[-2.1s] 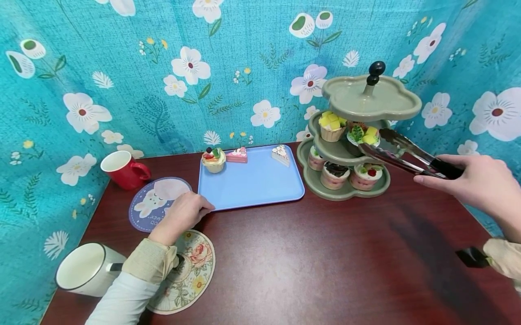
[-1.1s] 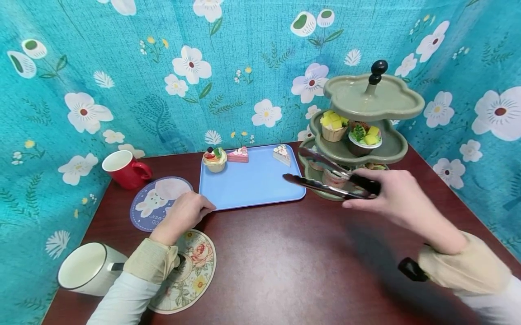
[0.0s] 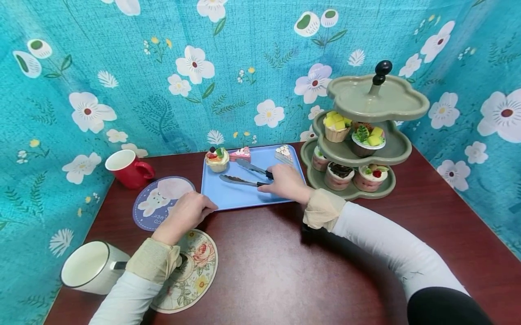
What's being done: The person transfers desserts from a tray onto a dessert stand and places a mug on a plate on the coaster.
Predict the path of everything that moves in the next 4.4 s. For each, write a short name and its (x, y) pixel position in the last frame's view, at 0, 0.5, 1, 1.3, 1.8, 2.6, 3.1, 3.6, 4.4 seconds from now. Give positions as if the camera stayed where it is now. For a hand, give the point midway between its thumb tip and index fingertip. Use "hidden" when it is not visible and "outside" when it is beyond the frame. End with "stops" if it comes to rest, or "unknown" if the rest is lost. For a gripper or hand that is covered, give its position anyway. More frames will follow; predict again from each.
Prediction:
metal tongs with black handles: (256, 177) (239, 173) (236, 170) (236, 170) (237, 170) (257, 176) (272, 181) (288, 186) (350, 182)
cupcake with cream, berries and green leaf: (217, 160) (217, 160) (216, 158) (217, 158) (216, 159) (231, 165) (241, 169) (257, 176) (311, 162)
right hand: (269, 187) (254, 183) (249, 180) (250, 179) (251, 178) (272, 185) (287, 190) (302, 190) (364, 189)

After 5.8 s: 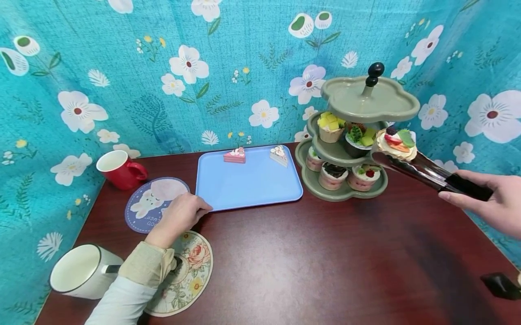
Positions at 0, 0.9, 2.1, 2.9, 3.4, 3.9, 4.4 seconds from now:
metal tongs with black handles: (440, 177) (433, 156) (415, 144) (415, 146) (433, 150) (451, 171) (381, 183)
cupcake with cream, berries and green leaf: (396, 145) (401, 130) (386, 128) (381, 128) stops
right hand: (454, 181) (451, 161) (429, 152) (429, 154) (449, 159) (469, 181) (395, 193)

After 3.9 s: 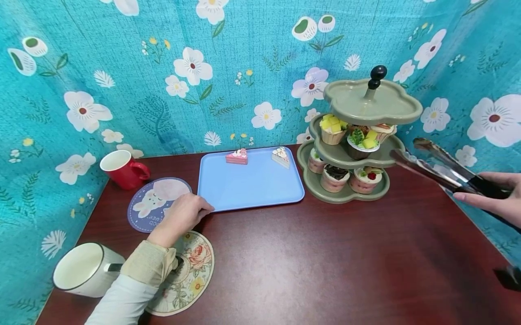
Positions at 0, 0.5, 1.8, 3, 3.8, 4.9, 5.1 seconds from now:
metal tongs with black handles: (453, 174) (383, 185) (289, 168) (288, 165) (286, 165) (296, 145) (305, 134)
white layered cake slice: (280, 156) (280, 156) (280, 156) (279, 156) (277, 157) (284, 134) (290, 122)
right hand: (471, 184) (397, 195) (302, 182) (298, 177) (298, 179) (313, 158) (325, 149)

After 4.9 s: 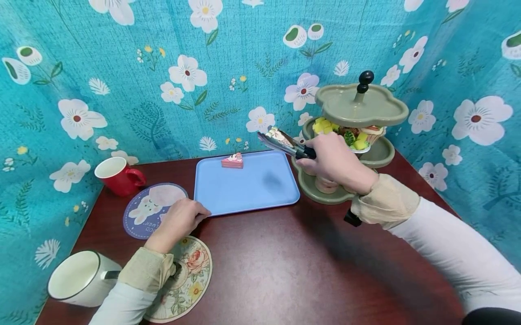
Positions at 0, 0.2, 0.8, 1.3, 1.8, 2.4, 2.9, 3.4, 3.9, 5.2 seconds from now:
metal tongs with black handles: (290, 147) (298, 136) (338, 98) (359, 98) (362, 100) (360, 101) (361, 100) (361, 97) (352, 91) (364, 95)
white layered cake slice: (278, 137) (284, 125) (320, 86) (342, 84) (345, 89) (342, 93) stops
right hand: (307, 160) (318, 150) (358, 116) (377, 109) (382, 111) (379, 115) (380, 113) (383, 110) (368, 97) (384, 111)

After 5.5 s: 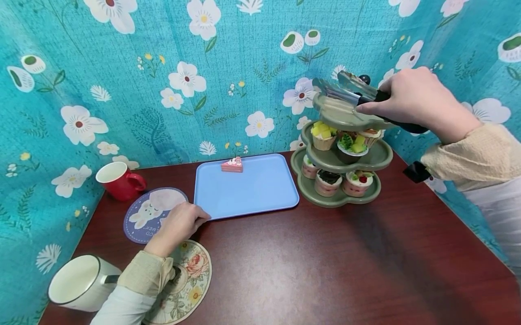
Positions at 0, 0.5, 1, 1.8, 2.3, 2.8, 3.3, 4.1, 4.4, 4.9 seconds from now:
metal tongs with black handles: (359, 94) (315, 114) (262, 153) (253, 166) (251, 168) (253, 168) (255, 168) (261, 167) (264, 168) (274, 164)
pink layered cake slice: (233, 165) (233, 165) (233, 165) (233, 165) (233, 165) (233, 165) (235, 165) (238, 165) (239, 165) (244, 162)
right hand: (381, 109) (334, 132) (282, 166) (270, 176) (266, 177) (267, 175) (269, 175) (274, 171) (277, 171) (290, 167)

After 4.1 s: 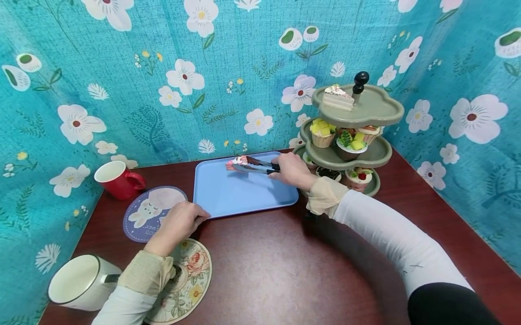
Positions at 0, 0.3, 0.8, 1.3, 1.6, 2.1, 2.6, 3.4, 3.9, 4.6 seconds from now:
metal tongs with black handles: (260, 165) (263, 166) (273, 162) (298, 149) (315, 139) (357, 119) (395, 104) (427, 102) (428, 104) (421, 106)
pink layered cake slice: (238, 163) (238, 163) (243, 160) (261, 145) (277, 135) (314, 111) (350, 93) (382, 89) (386, 91) (383, 94)
right hand: (273, 169) (276, 169) (290, 164) (316, 153) (336, 143) (382, 122) (425, 109) (456, 110) (458, 109) (450, 113)

